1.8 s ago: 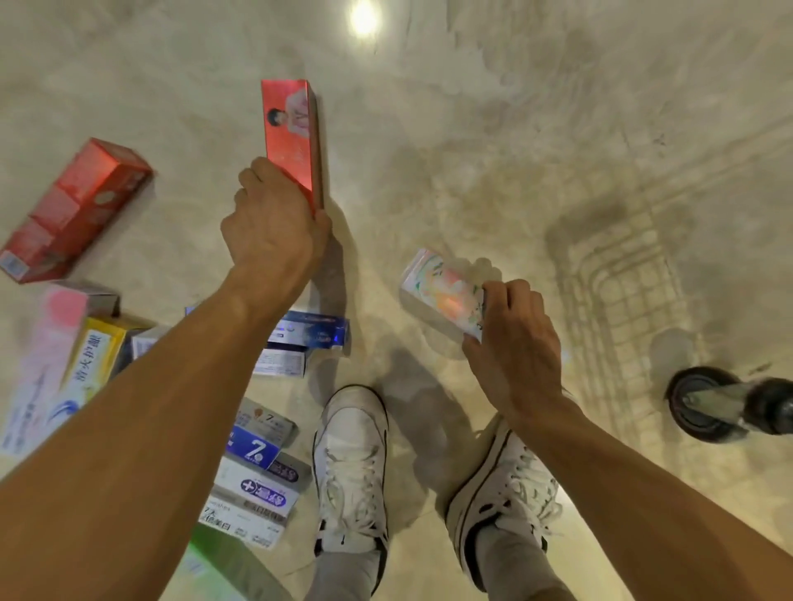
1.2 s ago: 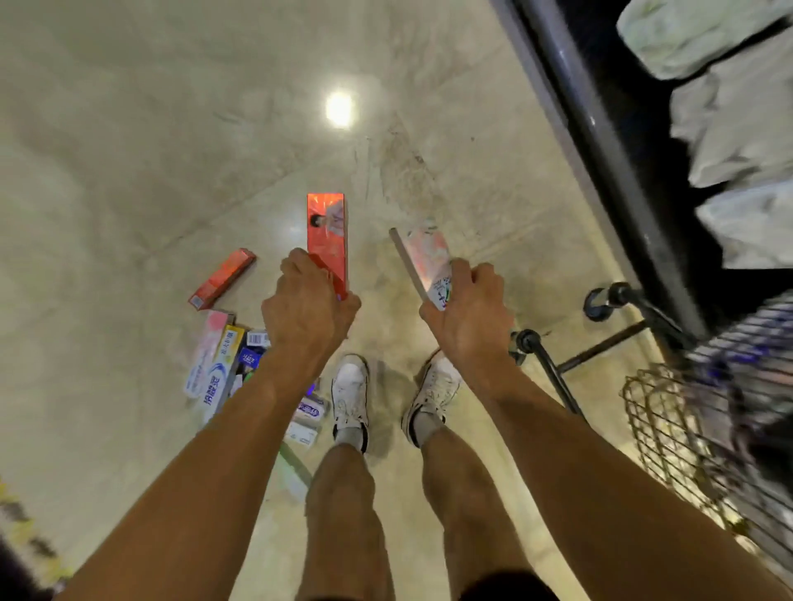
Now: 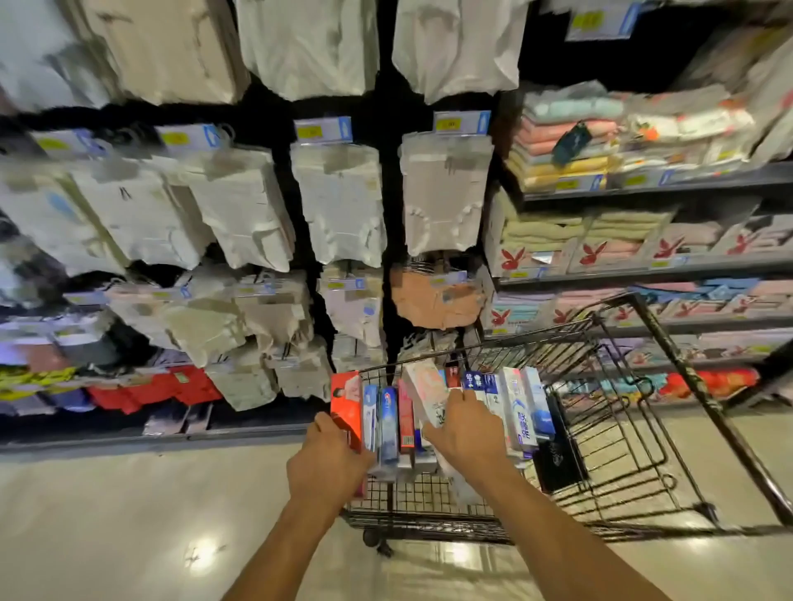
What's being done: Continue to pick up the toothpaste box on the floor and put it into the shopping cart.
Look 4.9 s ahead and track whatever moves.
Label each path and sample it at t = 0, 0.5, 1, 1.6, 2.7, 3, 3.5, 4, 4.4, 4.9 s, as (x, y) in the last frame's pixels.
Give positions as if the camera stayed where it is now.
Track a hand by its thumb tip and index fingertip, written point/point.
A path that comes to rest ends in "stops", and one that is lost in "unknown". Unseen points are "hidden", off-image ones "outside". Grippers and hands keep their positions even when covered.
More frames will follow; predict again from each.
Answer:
red toothpaste box with portrait: (347, 421) (386, 394) (393, 409) (386, 402) (385, 412) stops
pastel pink floral toothpaste box: (434, 409) (491, 388) (475, 399) (469, 386) hidden hidden hidden hidden hidden hidden
left hand: (371, 446)/(334, 433) (406, 406)/(378, 389) (411, 415)/(387, 405) (397, 400)/(380, 385) (164, 482)/(117, 468) outside outside outside outside outside
right hand: (422, 419)/(453, 402) (479, 390)/(501, 392) (463, 398)/(483, 399) (464, 381)/(479, 379) (253, 378)/(258, 344) outside outside outside outside outside

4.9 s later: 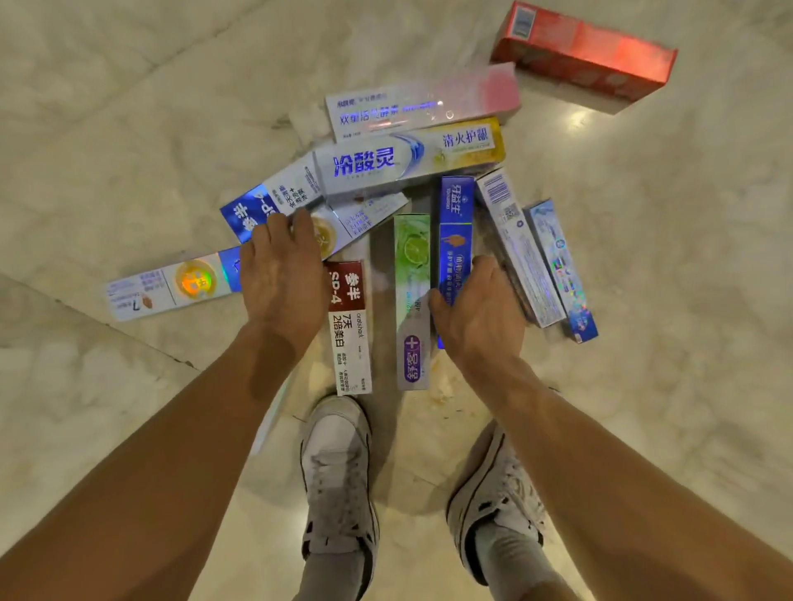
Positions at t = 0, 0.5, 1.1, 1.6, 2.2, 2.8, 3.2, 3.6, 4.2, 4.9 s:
silver and blue toothpaste box with gold circle: (332, 230) (307, 270) hidden hidden hidden hidden hidden hidden hidden hidden
dark blue toothpaste box: (455, 258) (470, 271) hidden hidden hidden hidden hidden hidden hidden hidden
left hand: (307, 266)/(297, 227) (328, 296)/(279, 256) unknown
right hand: (433, 290)/(471, 274) (461, 298)/(492, 289) unknown

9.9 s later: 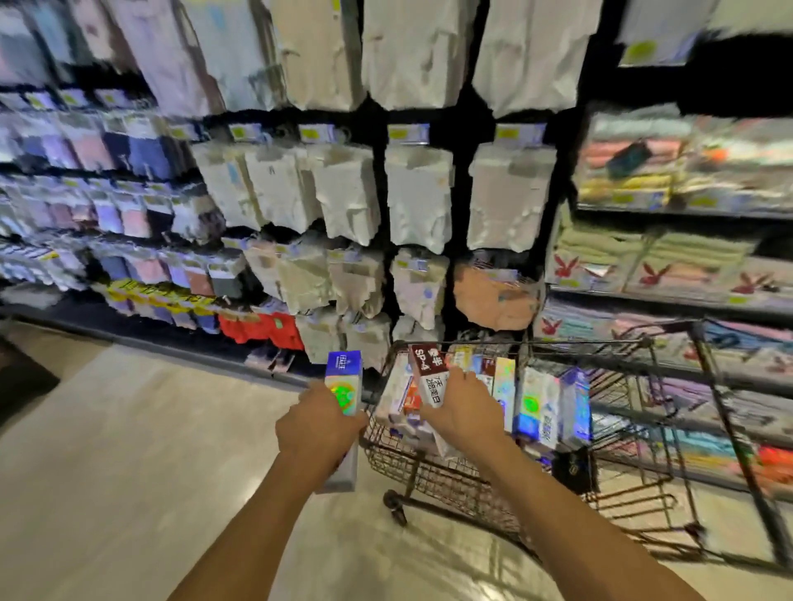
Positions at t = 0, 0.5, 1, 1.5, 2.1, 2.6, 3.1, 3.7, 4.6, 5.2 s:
silver and blue toothpaste box with gold circle: (341, 409) (420, 366) (435, 368) (435, 381) stops
maroon and white SP-4 toothpaste box: (434, 387) (509, 375) (491, 378) (482, 382) stops
left hand: (364, 413)/(325, 396) (441, 364)/(410, 354) (448, 358)/(430, 352) (446, 366)/(426, 362) (466, 326)/(454, 322) (364, 351)/(342, 344) outside outside outside outside
right hand: (418, 403)/(453, 369) (497, 377)/(523, 370) (477, 371)/(498, 369) (467, 375)/(490, 369) (500, 334)/(513, 327) (404, 327)/(412, 308) (86, 595)/(95, 534) outside outside outside

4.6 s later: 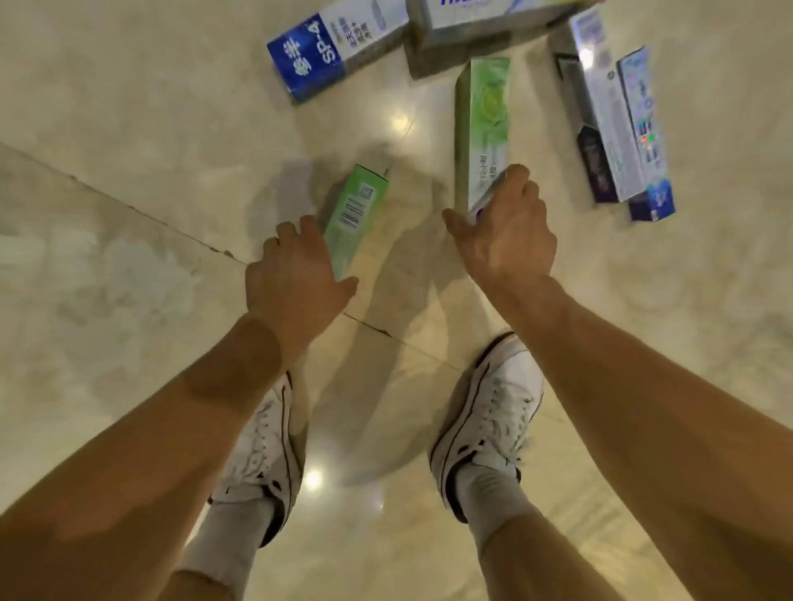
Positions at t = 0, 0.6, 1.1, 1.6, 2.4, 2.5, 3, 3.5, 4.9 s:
light green toothpaste box with barcode: (337, 248) (340, 224) hidden hidden hidden hidden hidden hidden hidden
green and white lime toothpaste box: (484, 155) (554, 191) hidden hidden hidden hidden hidden hidden hidden
left hand: (354, 283)/(306, 241) (375, 264)/(295, 211) unknown
right hand: (448, 211)/(500, 189) (545, 243)/(585, 230) unknown

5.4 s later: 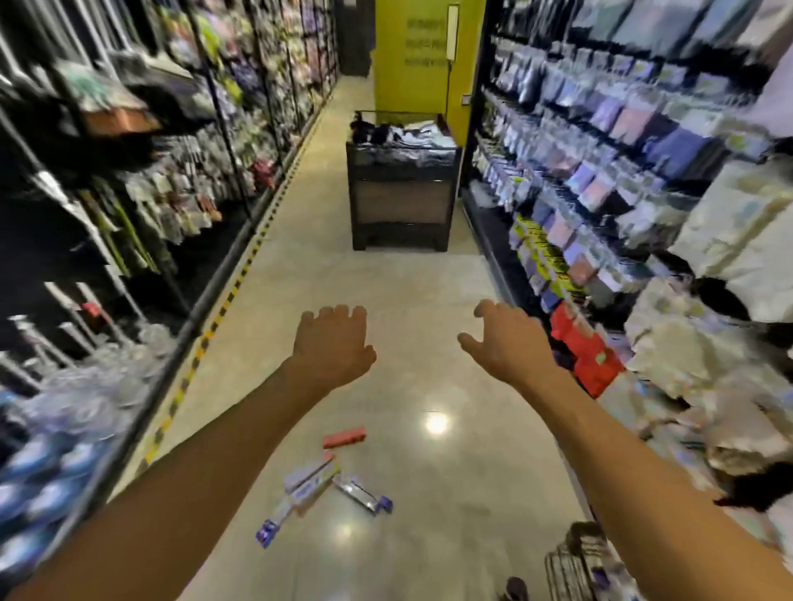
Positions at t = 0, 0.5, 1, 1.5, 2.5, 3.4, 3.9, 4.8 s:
yellow and white toothpaste box: (313, 487) (313, 487) (313, 487) (313, 487) (312, 464) (327, 282) (387, 224) (779, 501)
white and black toothpaste box with barcode: (357, 493) (357, 493) (357, 493) (357, 493) (348, 462) (385, 287) (460, 265) outside
left hand: (375, 344)/(357, 315) (294, 353)/(284, 341) (302, 442)/(301, 429) (316, 491)/(315, 479) (317, 469)/(304, 464) (334, 285)/(317, 275) (394, 227)/(382, 214) outside/(747, 482)
right hand: (459, 333)/(479, 312) (347, 341)/(357, 326) (344, 439)/(351, 425) (347, 494)/(354, 480) (347, 464)/(353, 457) (374, 278)/(389, 272) (445, 243)/(469, 246) outside

